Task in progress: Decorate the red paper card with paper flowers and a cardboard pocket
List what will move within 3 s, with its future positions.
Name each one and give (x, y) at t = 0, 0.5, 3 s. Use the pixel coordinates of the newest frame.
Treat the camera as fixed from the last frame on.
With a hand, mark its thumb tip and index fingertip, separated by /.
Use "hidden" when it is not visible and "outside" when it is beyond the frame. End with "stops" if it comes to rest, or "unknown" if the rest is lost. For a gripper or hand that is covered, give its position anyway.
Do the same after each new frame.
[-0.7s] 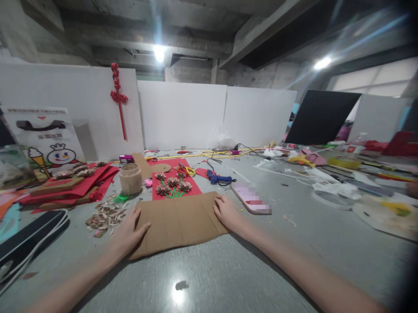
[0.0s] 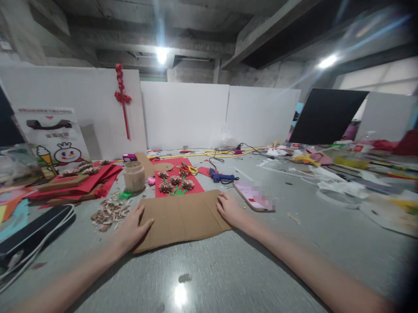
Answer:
scissors with red and yellow handles: (189, 168) (189, 168) (211, 150)
left hand: (151, 217)/(148, 206) (150, 217)/(147, 206) (145, 211)/(139, 202)
right hand: (218, 201)/(216, 199) (215, 201)/(215, 201) (206, 150)/(209, 161)

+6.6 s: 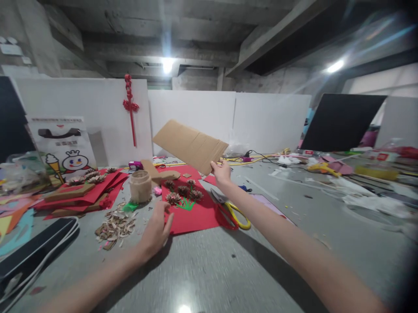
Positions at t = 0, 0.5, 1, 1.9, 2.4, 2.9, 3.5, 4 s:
brown cardboard sheet: (191, 146) (177, 159) (168, 167) (172, 171) stops
scissors with red and yellow handles: (224, 206) (224, 206) (224, 206) (224, 206) (224, 206) (217, 197) (221, 203) (224, 210)
spool of jute twine: (140, 187) (140, 187) (140, 187) (140, 187) (140, 187) (140, 187) (143, 185) (146, 177)
left hand: (172, 213)/(173, 209) (170, 223)/(174, 216) (170, 224)/(175, 217) (173, 225)/(176, 222) (181, 233)/(184, 228) (165, 206)/(168, 200) (151, 184)/(142, 175) (148, 182)/(144, 175)

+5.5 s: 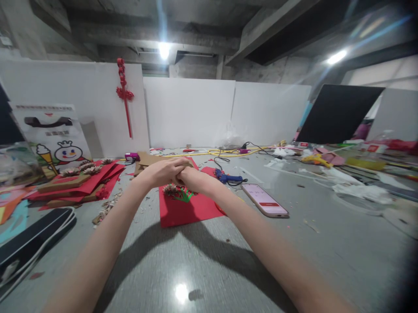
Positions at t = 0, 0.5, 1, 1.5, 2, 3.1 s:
spool of jute twine: hidden hidden hidden (171, 171) (143, 171) (137, 178)
left hand: (178, 177)/(188, 173) (178, 179)/(188, 173) (177, 180)/(184, 174) (168, 176)/(175, 166) (145, 174)/(142, 165) (142, 172)/(139, 161)

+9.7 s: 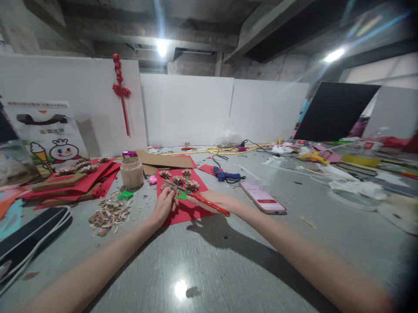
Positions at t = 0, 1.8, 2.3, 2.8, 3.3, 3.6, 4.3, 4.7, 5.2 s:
scissors with red and yellow handles: (191, 194) hidden (171, 184) (199, 189) (220, 194) (221, 198) (224, 197) stops
short piece of twine: hidden hidden hidden (170, 189) (171, 190) (172, 191) (183, 199) stops
left hand: (174, 190)/(174, 198) (152, 187)/(155, 190) (153, 187)/(155, 190) (171, 188)/(173, 193) (172, 189)/(174, 194) (174, 190)/(174, 196) (182, 197)/(182, 202) (182, 198)/(182, 203) (183, 199)/(183, 206)

